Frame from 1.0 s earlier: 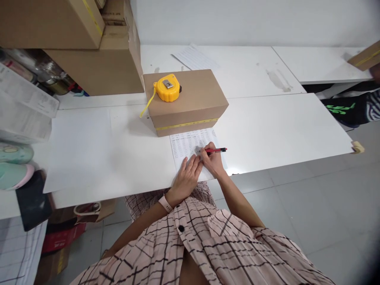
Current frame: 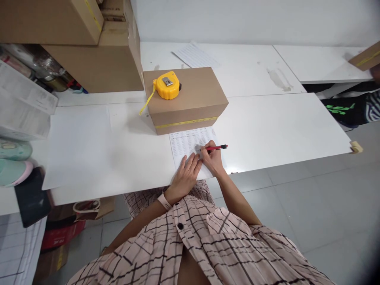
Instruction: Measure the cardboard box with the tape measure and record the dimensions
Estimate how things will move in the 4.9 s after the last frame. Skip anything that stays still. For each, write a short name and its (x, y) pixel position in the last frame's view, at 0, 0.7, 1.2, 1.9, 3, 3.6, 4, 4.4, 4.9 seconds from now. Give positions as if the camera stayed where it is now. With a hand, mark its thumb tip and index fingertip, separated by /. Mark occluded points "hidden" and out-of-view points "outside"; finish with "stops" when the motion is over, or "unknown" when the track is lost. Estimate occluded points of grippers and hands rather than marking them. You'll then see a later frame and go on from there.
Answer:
yellow tape measure: (167, 85) (167, 85) (167, 85) (167, 85) (118, 86) (122, 91) (126, 93) (177, 159) (205, 138)
red and black pen: (215, 148) (215, 148) (226, 151) (232, 151) stops
right hand: (202, 147)/(205, 151) (203, 146)/(206, 151) (212, 143)/(214, 148) (231, 144)/(227, 136) (241, 71)/(246, 70) (213, 85)/(214, 88) (212, 86)/(215, 91) (213, 60)/(210, 68) (187, 63)/(186, 71)

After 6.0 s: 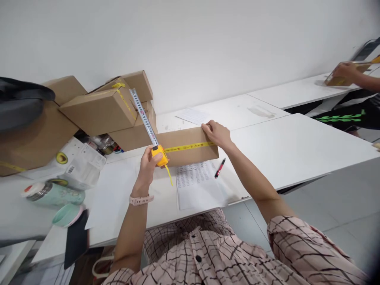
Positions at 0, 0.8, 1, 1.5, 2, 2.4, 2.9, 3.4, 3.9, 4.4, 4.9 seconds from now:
yellow tape measure: (159, 156) (201, 185) (202, 187) (201, 186) (195, 192) (193, 201) (198, 207) (195, 213) (173, 160) (172, 140) (175, 143)
cardboard box with yellow tape: (188, 146) (182, 142) (182, 142) (180, 142) (181, 142) (184, 152) (187, 145) stops
red and black pen: (220, 168) (220, 168) (220, 168) (220, 168) (220, 168) (220, 168) (220, 168) (220, 168) (220, 169) (224, 166) (230, 170)
left hand: (162, 153)/(158, 148) (207, 188)/(202, 179) (209, 190)/(203, 181) (207, 192)/(201, 179) (202, 199)/(195, 184) (199, 210)/(192, 191) (203, 218)/(197, 194) (200, 228)/(189, 195) (180, 170)/(171, 152) (176, 147)/(174, 133) (179, 151)/(174, 137)
right hand: (203, 124)/(205, 128) (192, 114)/(193, 123) (187, 117)/(193, 123) (186, 118)/(193, 123) (186, 117)/(193, 122) (191, 141)/(198, 139) (212, 136)/(204, 136) (208, 180)/(206, 192) (219, 163)/(223, 164) (225, 168)/(223, 163) (232, 170)/(226, 165)

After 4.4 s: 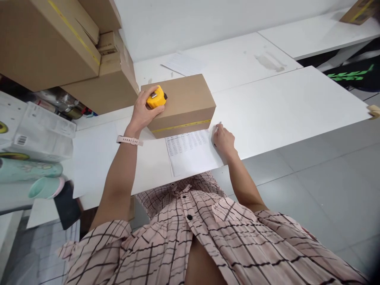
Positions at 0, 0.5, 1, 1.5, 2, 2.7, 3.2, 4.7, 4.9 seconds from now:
red and black pen: (218, 131) (223, 135) (218, 140) (219, 138) (218, 138) (217, 138) (217, 138) stops
left hand: (163, 108)/(159, 88) (167, 113)/(159, 93) (170, 109)/(156, 93) (212, 165)/(209, 155) (212, 166)/(211, 155) stops
right hand: (219, 132)/(217, 127) (226, 134)/(220, 130) (212, 137)/(207, 135) (205, 140)/(208, 140) (206, 143)/(210, 144) (205, 144)/(210, 145) (206, 142)/(210, 144) stops

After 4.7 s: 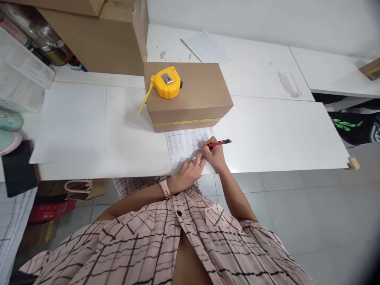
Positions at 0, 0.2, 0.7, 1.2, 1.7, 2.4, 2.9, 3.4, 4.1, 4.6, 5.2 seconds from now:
yellow tape measure: (167, 83) (167, 83) (167, 83) (167, 83) (171, 89) (138, 107) (120, 84) (124, 78) (149, 128) (201, 140) (180, 149)
red and black pen: (218, 143) (220, 143) (228, 145) (231, 150) (235, 157) stops
left hand: (200, 171)/(204, 159) (200, 172)/(206, 158) (199, 172)/(204, 158) (189, 143)/(189, 135) (179, 103)/(171, 83) (130, 111)/(126, 89) (111, 77)/(113, 79) (116, 70)/(118, 73) (149, 136)/(148, 114) (211, 136)/(207, 134) (188, 158)/(182, 138)
right hand: (204, 145)/(208, 148) (205, 144)/(208, 147) (209, 141)/(212, 146) (232, 144)/(227, 132) (236, 139)/(231, 134) (253, 84)/(248, 98) unknown

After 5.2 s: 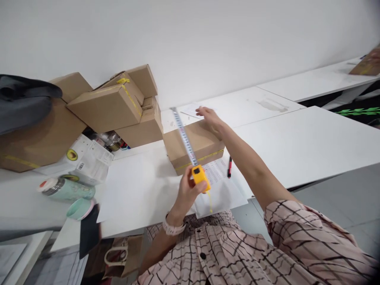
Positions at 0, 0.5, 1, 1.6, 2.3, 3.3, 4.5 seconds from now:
yellow tape measure: (200, 178) (164, 164) (198, 176) (204, 188) (208, 187) (198, 204) (205, 204)
cardboard box with yellow tape: (194, 146) (195, 148) (192, 140) (190, 137) (190, 138) (189, 152) (191, 147)
left hand: (207, 181)/(199, 170) (169, 162)/(162, 155) (204, 181)/(199, 168) (210, 192)/(206, 179) (215, 195)/(207, 181) (205, 216)/(196, 192) (210, 214)/(202, 188)
right hand: (199, 107)/(196, 113) (216, 125)/(216, 123) (200, 111)/(201, 122) (194, 113)/(200, 121) (194, 115)/(201, 121) (204, 147)/(203, 144) (219, 177)/(214, 185)

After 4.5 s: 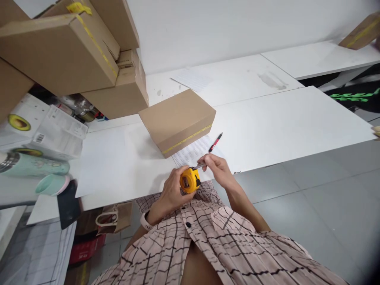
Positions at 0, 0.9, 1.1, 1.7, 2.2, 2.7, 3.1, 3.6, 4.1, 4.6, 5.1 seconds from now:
yellow tape measure: (190, 180) (170, 116) (170, 118) (164, 121) stops
red and black pen: (216, 142) (219, 139) (221, 146) (221, 161) (214, 156) (214, 153) stops
left hand: (194, 190)/(188, 166) (176, 127)/(171, 108) (172, 130)/(172, 111) (163, 130)/(164, 113) (203, 175)/(202, 170) (202, 176)/(205, 167) (210, 181)/(205, 166) stops
right hand: (207, 156)/(201, 164) (218, 145)/(215, 142) (223, 149)/(216, 147) (224, 169)/(220, 161) (212, 154)/(209, 153) (202, 154)/(205, 158) stops

